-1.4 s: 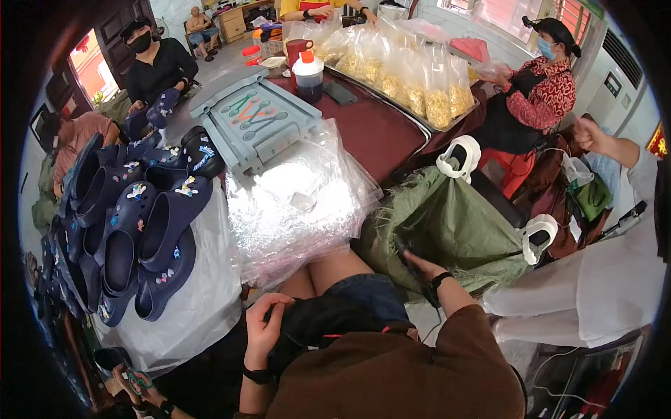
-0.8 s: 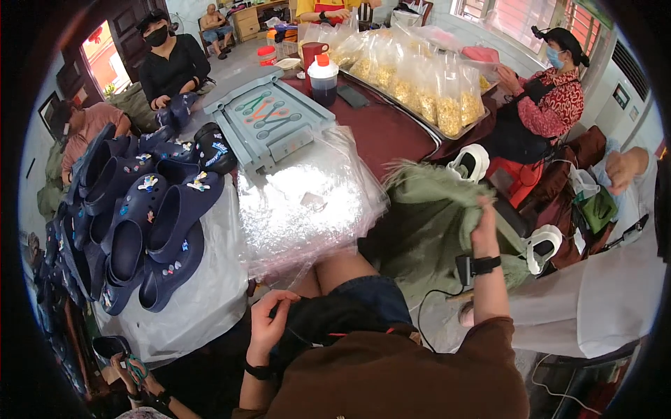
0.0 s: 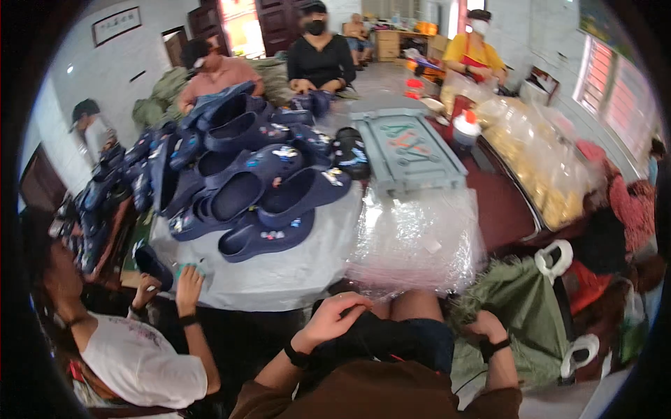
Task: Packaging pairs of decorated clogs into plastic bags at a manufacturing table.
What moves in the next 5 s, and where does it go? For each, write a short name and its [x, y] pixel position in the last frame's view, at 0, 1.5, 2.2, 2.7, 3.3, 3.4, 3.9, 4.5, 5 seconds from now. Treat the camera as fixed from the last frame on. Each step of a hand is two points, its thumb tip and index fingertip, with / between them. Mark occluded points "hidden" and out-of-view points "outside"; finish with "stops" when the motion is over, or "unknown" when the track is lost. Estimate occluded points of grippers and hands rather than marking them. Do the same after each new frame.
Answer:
green woven sack: [514, 314] [529, 312] stops
navy clog with charms: [252, 181] [297, 193] [388, 239] [376, 234] [392, 223] [395, 225] [400, 231] [402, 229] [423, 238]
navy clog with charms: [302, 196] [380, 188] [443, 241] [433, 247] [426, 232] [429, 234] [434, 235] [434, 230] [454, 230]
left hand: [361, 307]/[367, 303] [355, 251]/[337, 232] [398, 296]/[393, 263] [380, 286]/[378, 269] [393, 269]/[398, 257] [396, 271]/[402, 260] [402, 278]/[392, 246] [406, 278]/[404, 253] [397, 285]/[398, 269]
right hand: [464, 329]/[473, 322] [415, 278]/[427, 252] [442, 269]/[462, 246] [446, 273]/[456, 247] [425, 264]/[429, 255] [431, 267]/[440, 259] [415, 274]/[434, 241] [401, 286]/[451, 246] [451, 278]/[476, 249]

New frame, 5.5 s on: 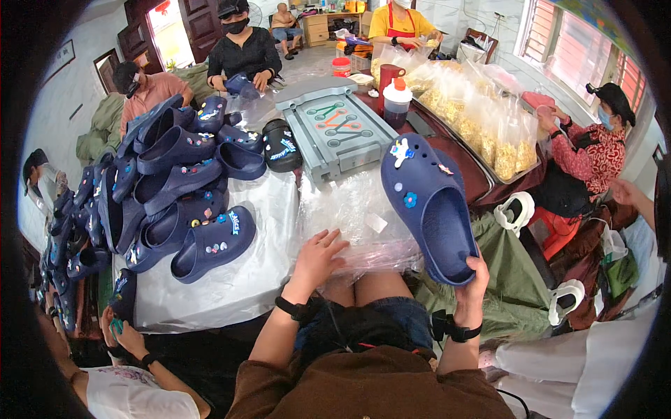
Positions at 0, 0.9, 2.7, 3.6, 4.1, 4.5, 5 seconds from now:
navy clog with charms: [428, 207] [431, 208] [371, 274] [360, 276] [361, 281] [364, 274] [358, 281]
navy clog with charms: hidden hidden [375, 226] [380, 231] [376, 243] [377, 235] [385, 252]
clear plastic bag with white label: [356, 220] [355, 233] [266, 179] [244, 207] [237, 218] [253, 222] [256, 219]
clear plastic bag: hidden hidden [347, 129] [363, 142] [369, 145] [364, 141] [352, 133]
left hand: [340, 260]/[345, 242] [351, 259]/[348, 242] [299, 224]/[303, 212] [307, 231]/[319, 215] [316, 237]/[329, 225] [319, 239]/[315, 214] [343, 249]/[360, 227]
right hand: [469, 258]/[462, 233] [469, 259]/[461, 237] [446, 293]/[427, 247] [414, 308]/[421, 249] [412, 311]/[412, 253] [412, 305]/[418, 248] [409, 312]/[408, 255]

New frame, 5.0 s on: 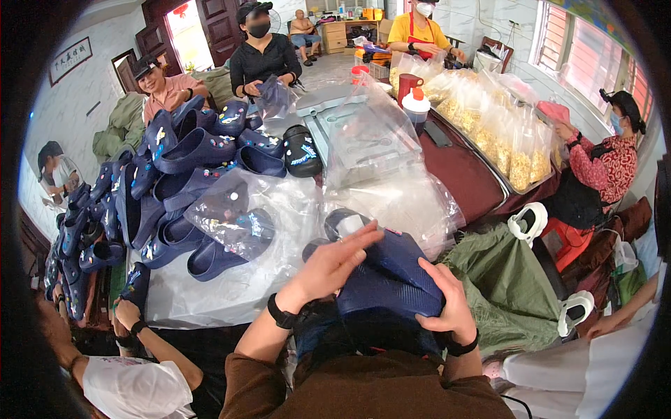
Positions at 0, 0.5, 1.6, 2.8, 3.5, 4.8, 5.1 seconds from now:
navy clog with charms: [373, 285] [374, 279] [374, 263] [332, 253] [315, 237] [322, 236] [337, 238]
navy clog with charms: [401, 258] [392, 244] [413, 237] [363, 242] [345, 230] [354, 231] [367, 227]
clear plastic bag with white label: [283, 218] [306, 207] [348, 193] [327, 211] [315, 205] [338, 225] [349, 223]
clear plastic bag: [372, 141] [362, 132] [364, 133] [374, 149] stops
left hand: [360, 253]/[378, 233] [324, 261]/[313, 237] [333, 242]/[349, 235] [315, 267]/[300, 234] [305, 258]/[285, 232] [360, 290]/[333, 250] [366, 285]/[358, 249]
right hand: [422, 317]/[423, 261] [409, 299]/[420, 255] [420, 313]/[444, 257] [350, 303]/[379, 250] [327, 283]/[360, 233] [381, 280]/[380, 272] [365, 302]/[382, 253]

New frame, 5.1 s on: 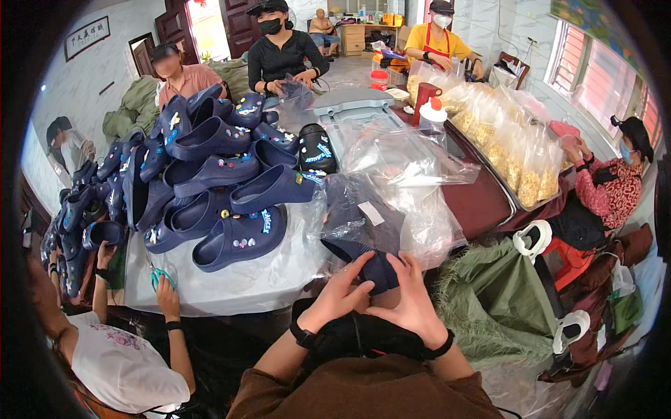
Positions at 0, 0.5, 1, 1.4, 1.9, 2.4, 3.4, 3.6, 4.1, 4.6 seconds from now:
navy clog with charms: [349, 239] [357, 243] [353, 234] [343, 236] [322, 236] [323, 235] [368, 223] [365, 226] [364, 231] [363, 231]
navy clog with charms: [380, 230] [377, 224] [382, 228] [374, 228] [356, 234] [355, 230] [406, 223] [405, 227] [404, 232] [403, 234]
clear plastic bag with white label: [362, 225] [358, 227] [363, 229] [352, 230] [339, 234] [344, 236] [386, 228] [385, 232] [383, 236] [384, 238]
left hand: [373, 288]/[369, 251] [318, 237]/[311, 227] [345, 275]/[350, 270] [323, 278]/[316, 270] [357, 311]/[313, 254] [358, 301]/[321, 258] [374, 286]/[357, 247] [361, 292]/[348, 257] [365, 300]/[349, 275] [347, 293]/[344, 272]
right hand: [371, 305]/[392, 257] [374, 289]/[399, 248] [378, 281]/[409, 248] [363, 286]/[396, 250] [350, 298]/[358, 257] [396, 276]/[395, 247] [389, 291]/[415, 259] [391, 291]/[411, 273] [395, 302]/[406, 287] [395, 299]/[409, 290]

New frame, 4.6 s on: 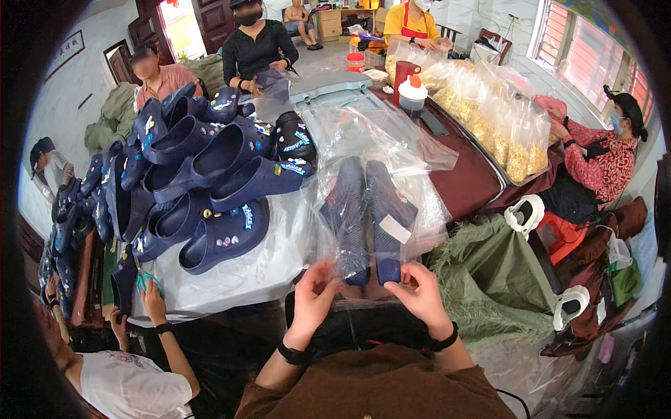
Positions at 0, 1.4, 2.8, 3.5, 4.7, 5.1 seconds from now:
left hand: [336, 284]/[331, 262] [320, 352]/[320, 330] [305, 364]/[305, 357] [302, 350]/[306, 337] [355, 282]/[334, 278] [372, 281]/[355, 274]
right hand: [386, 286]/[399, 276] [390, 291]/[398, 279] [389, 289]/[400, 278] [386, 291]/[398, 281] [396, 282]/[400, 272] [384, 285]/[401, 263]

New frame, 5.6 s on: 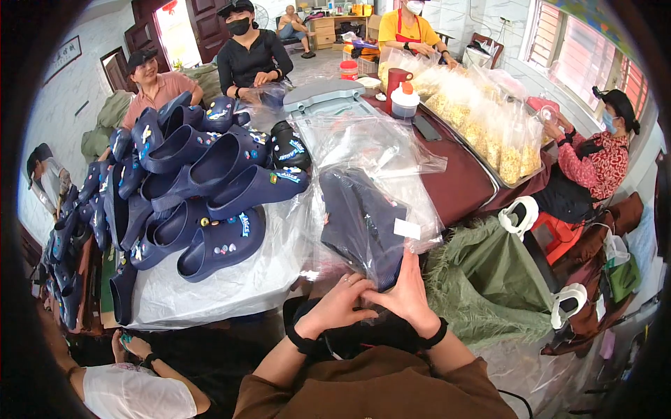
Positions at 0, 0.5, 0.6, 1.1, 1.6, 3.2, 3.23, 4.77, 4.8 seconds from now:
navy clog with charms: [351, 225] [361, 238] [378, 237] [501, 257] [476, 302] hidden hidden hidden hidden
navy clog with charms: [380, 220] [388, 225] [403, 223] [512, 246] hidden hidden hidden hidden hidden
clear plastic bag with white label: [367, 225] [372, 233] [384, 234] [503, 254] [476, 302] hidden hidden hidden hidden
clear plastic bag: [372, 147] [372, 147] [372, 147] [372, 147] [372, 147] [376, 150] [376, 151] [365, 213] [365, 213]
left hand: [375, 314]/[373, 288] [372, 306]/[374, 275] [362, 299]/[363, 277] [352, 294]/[354, 258] [350, 295]/[354, 260] [331, 160]/[316, 148] [335, 163]/[329, 150] [247, 184]/[245, 153] [247, 184]/[250, 156]
right hand: [365, 292]/[409, 238] [403, 283]/[423, 238] [429, 275]/[439, 234] [546, 270]/[541, 263] [485, 287]/[483, 295] [407, 248]/[407, 247] [411, 249]/[411, 247] [380, 262]/[389, 239] [378, 262]/[387, 239]

